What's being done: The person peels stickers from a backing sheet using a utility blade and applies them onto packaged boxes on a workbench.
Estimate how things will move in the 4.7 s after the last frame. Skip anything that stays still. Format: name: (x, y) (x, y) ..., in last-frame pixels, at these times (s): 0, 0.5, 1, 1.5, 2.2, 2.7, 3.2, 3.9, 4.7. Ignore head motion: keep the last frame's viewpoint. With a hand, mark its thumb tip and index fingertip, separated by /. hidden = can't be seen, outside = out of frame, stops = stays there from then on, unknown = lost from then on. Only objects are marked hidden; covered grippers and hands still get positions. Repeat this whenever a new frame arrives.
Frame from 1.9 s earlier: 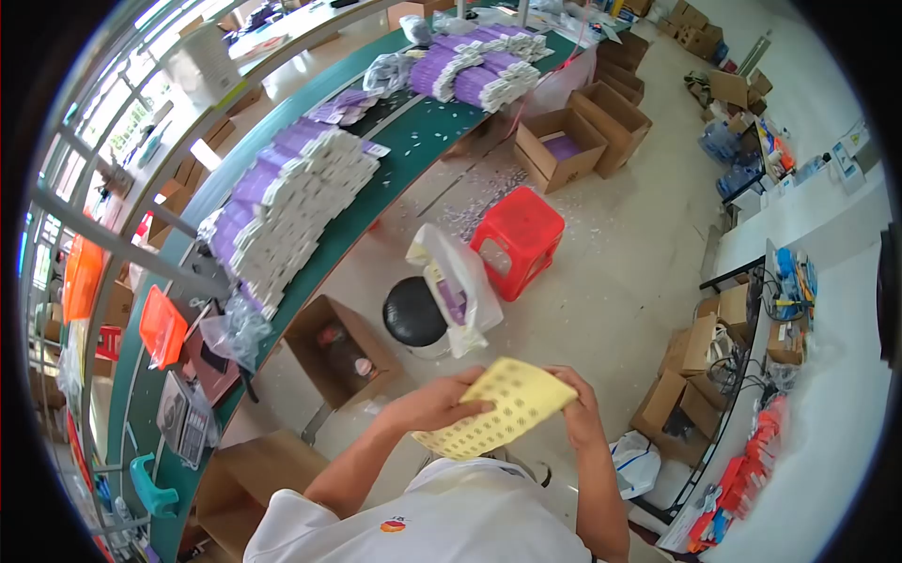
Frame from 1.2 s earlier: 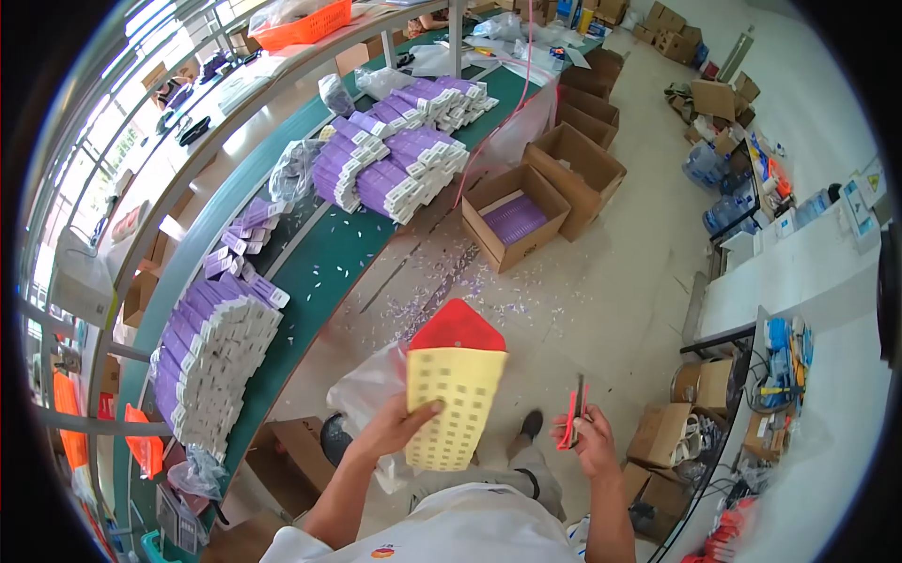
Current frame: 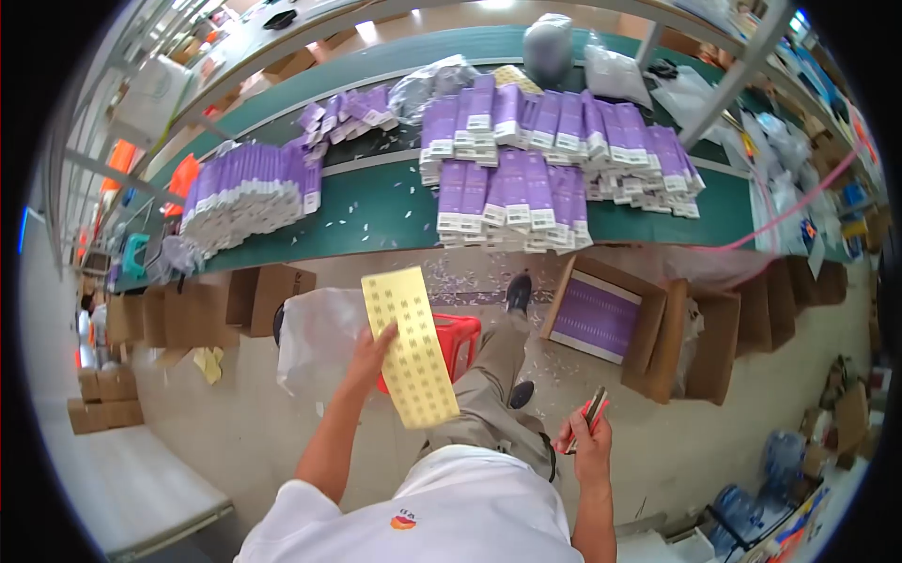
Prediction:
yellow sticker sheets: (410, 348) (371, 231) (361, 236) (371, 221) (357, 215) stops
red utility knife: (586, 421) (443, 255) (388, 201) (383, 217) (474, 283) (439, 268) (465, 265) (467, 231) (407, 193)
double stack of purple and white boxes: (464, 200) (464, 200) (464, 200) (464, 200) (464, 200) (461, 203) (466, 207) (452, 206) (379, 186)
left hand: (392, 325)/(397, 319) (362, 198)/(364, 198) (351, 197)/(351, 198) (350, 190)/(352, 189) (349, 186)/(334, 171) (439, 214)/(433, 196) (438, 211)/(433, 197) (428, 201)/(431, 191) (354, 189)/(356, 183)
right hand: (575, 413)/(572, 423) (428, 265)/(436, 270) (393, 204)/(394, 195) (388, 211)/(394, 209) (471, 267)/(476, 261) (437, 258)/(452, 246) (457, 256)/(470, 244) (459, 218)/(465, 214) (392, 185)/(399, 182)

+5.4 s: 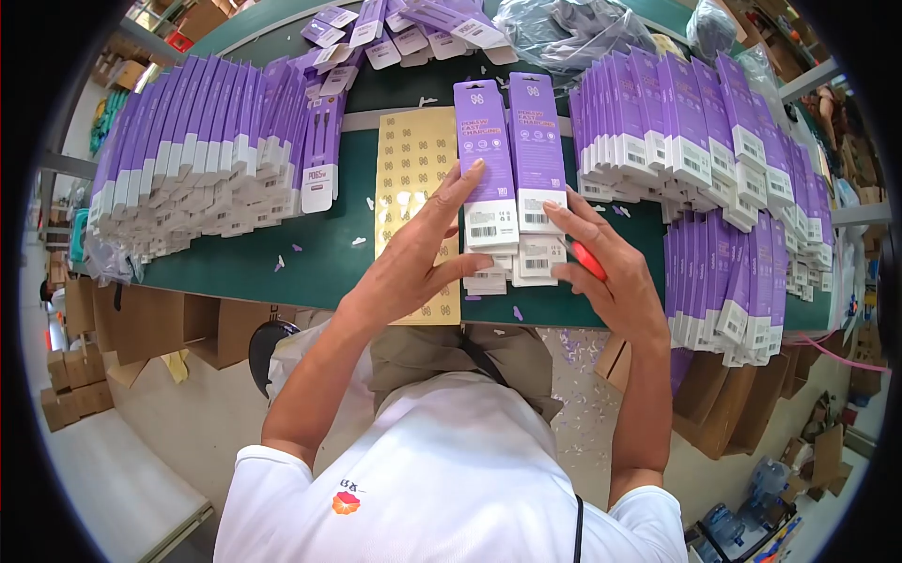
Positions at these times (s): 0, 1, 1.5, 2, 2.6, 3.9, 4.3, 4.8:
red utility knife: (584, 256) (587, 248) (580, 247) (578, 244) (574, 259) (555, 246) (610, 204) (556, 126)
double stack of purple and white boxes: (510, 180) (513, 174) (512, 173) (512, 169) (509, 170) (504, 164) stops
left hand: (485, 263)/(480, 165) (487, 270)/(442, 158) (485, 268)/(445, 164) (484, 261)/(454, 172) (483, 285)/(450, 181) (481, 274)/(456, 190) (479, 277)/(435, 170) (467, 191)/(435, 130)
right hand: (554, 267)/(553, 205) (541, 275)/(582, 179) (537, 267)/(578, 182) (538, 257)/(569, 192) (538, 272)/(568, 206) (540, 256)/(555, 222) (585, 196)/(594, 166) (525, 132)/(545, 93)

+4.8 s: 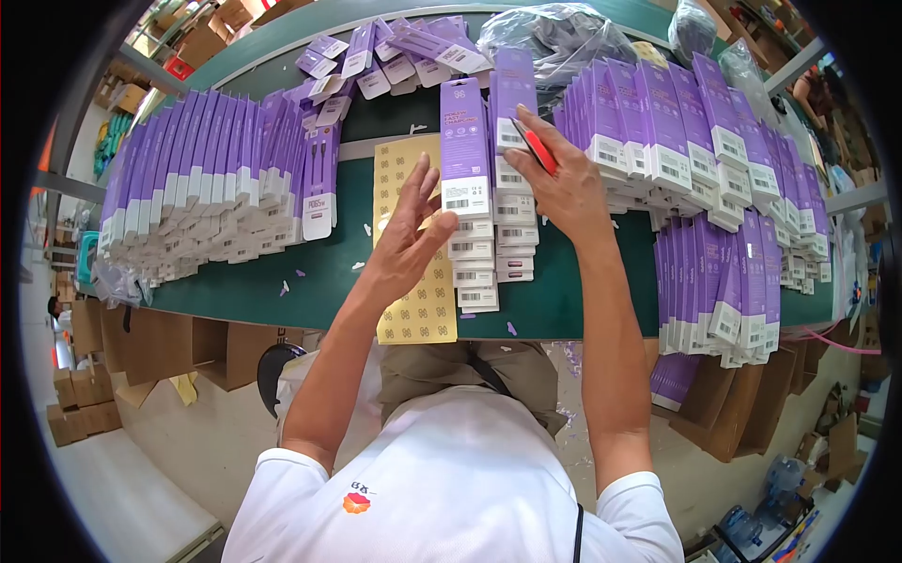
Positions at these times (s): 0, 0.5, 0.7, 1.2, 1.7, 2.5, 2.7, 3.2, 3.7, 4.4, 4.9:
yellow sticker sheets: (409, 239) (409, 239) (409, 239) (409, 239) (409, 239) (405, 249) (382, 307) (381, 280) (444, 349) (459, 352) (461, 356)
red utility knife: (536, 146) (544, 166) (540, 183) (553, 185) (475, 379) (421, 369) (436, 433) (510, 383) (495, 356) (509, 374) (512, 373)
right hand: (505, 155)/(524, 115) (511, 179)/(526, 137) (510, 194)/(525, 147) (523, 189)/(548, 139) (476, 361)/(471, 330) (439, 350)/(423, 330) (447, 398)/(428, 387) (477, 374)/(483, 352) (475, 356)/(512, 320) (511, 375)/(496, 345) (523, 378)/(500, 348)

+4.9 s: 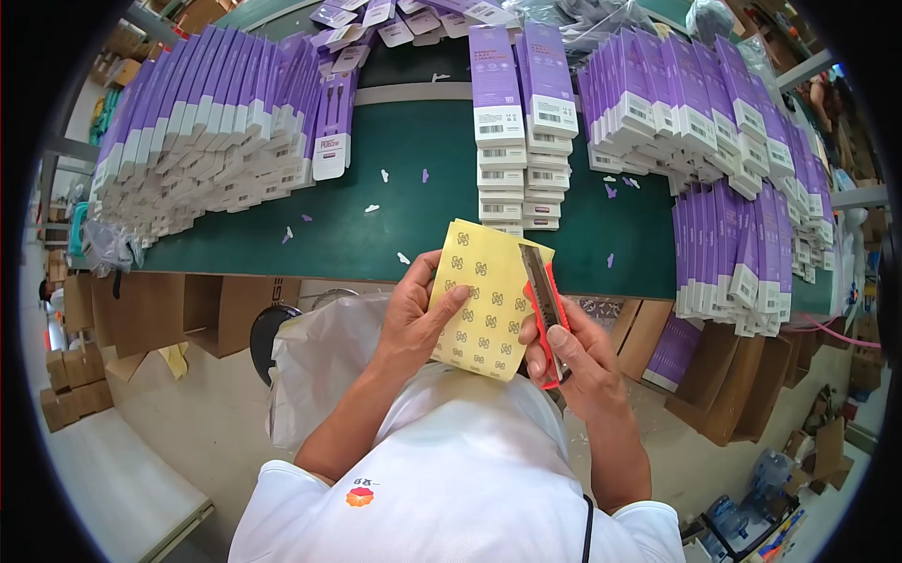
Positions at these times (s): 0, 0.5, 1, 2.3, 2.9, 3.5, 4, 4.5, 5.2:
yellow sticker sheets: (488, 300) (485, 301) (506, 303) (495, 327) (489, 338) (487, 343) (487, 346) (499, 339) (478, 351)
red utility knife: (545, 317) (529, 319) (497, 329) (495, 342) (487, 338) (492, 349) (493, 345) (502, 341) (484, 349)
left hand: (467, 287)/(464, 257) (474, 290)/(459, 245) (481, 303)/(499, 292) (484, 308)/(494, 319) (481, 316)/(487, 333) (482, 313)/(484, 339) (488, 326)/(487, 339) (502, 331)/(489, 348) (483, 343)/(459, 365)
right hand: (559, 320)/(531, 291) (549, 329)/(520, 307) (521, 336)/(488, 325) (509, 338)/(486, 336) (503, 349)/(491, 354) (509, 352)/(484, 353) (506, 356)/(492, 362) (510, 354)/(503, 359) (503, 363)/(487, 361)

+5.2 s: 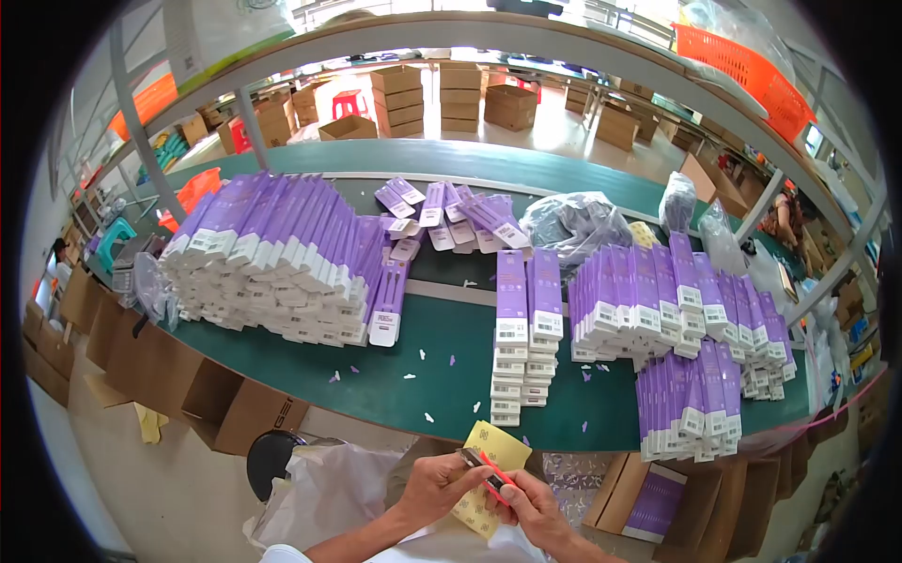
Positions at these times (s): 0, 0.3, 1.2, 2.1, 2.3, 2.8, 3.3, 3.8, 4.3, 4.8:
yellow sticker sheets: (488, 474) (481, 475) (473, 456) (483, 443) (481, 443) (499, 444) (526, 463) (694, 397) (809, 449) (812, 407)
red utility knife: (492, 474) (486, 474) (480, 466) (475, 459) (474, 459) (488, 459) (577, 483) (854, 387) (841, 426) hidden
left hand: (494, 465)/(474, 482) (488, 468)/(472, 480) (474, 463)/(471, 459) (473, 449)/(474, 444) (474, 449)/(473, 442) (488, 457)/(489, 445) (509, 481)/(507, 452) (705, 383)/(677, 334) (812, 393)/(801, 402) (807, 364)/(799, 368)
right hand: (503, 486)/(490, 487) (498, 484)/(486, 486) (483, 476)/(478, 483) (500, 473)/(475, 474) (499, 471)/(477, 470) (510, 469)/(498, 472) (592, 503)/(577, 490) (838, 416)/(833, 404) (833, 437)/(825, 434) (872, 316)/(868, 316)

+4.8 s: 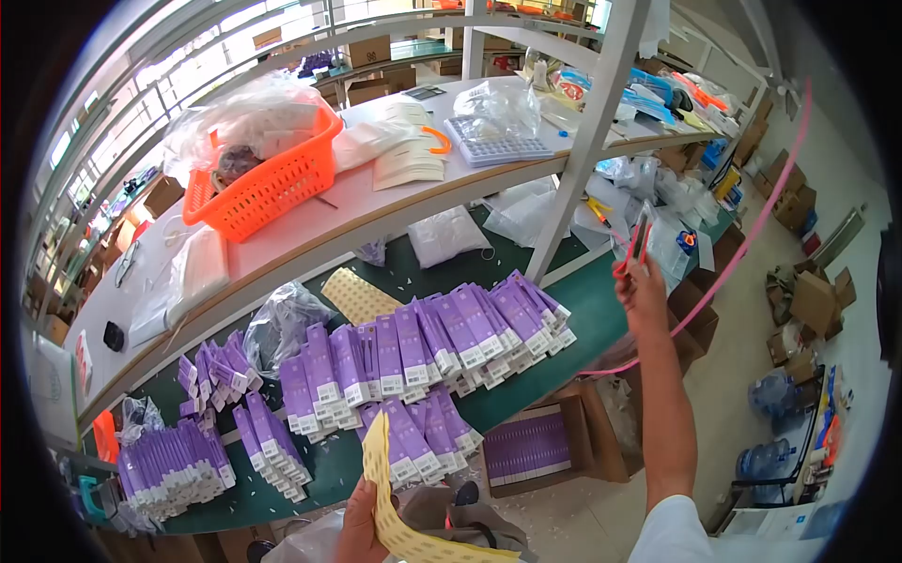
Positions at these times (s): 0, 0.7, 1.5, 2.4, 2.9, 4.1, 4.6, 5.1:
yellow sticker sheets: (392, 507) (384, 455) (413, 418) (415, 417) (377, 441) (369, 506) (335, 505) (325, 520)
red utility knife: (634, 251) (618, 131) (583, 85) (562, 103) stops
slim beige knife: hidden hidden hidden (644, 127) (503, 330) (433, 450) (311, 149) (285, 102)
orange basket with plastic bags: (264, 172) (264, 172) (264, 172) (264, 172) (264, 172) (264, 172) (261, 171) (245, 152)
left hand: (361, 482)/(376, 472) (360, 438)/(368, 426) (389, 404)/(395, 396) (393, 404)/(401, 395) (356, 421)/(367, 410) (341, 494)/(346, 483) (305, 497)/(309, 483) (299, 515)/(303, 499)
right hand: (632, 257)/(631, 252) (642, 154)/(644, 152) (606, 108)/(609, 100) (641, 119)/(642, 121) (508, 320)/(502, 313) (406, 452)/(409, 443) (305, 172)/(299, 141) (270, 130)/(292, 107)

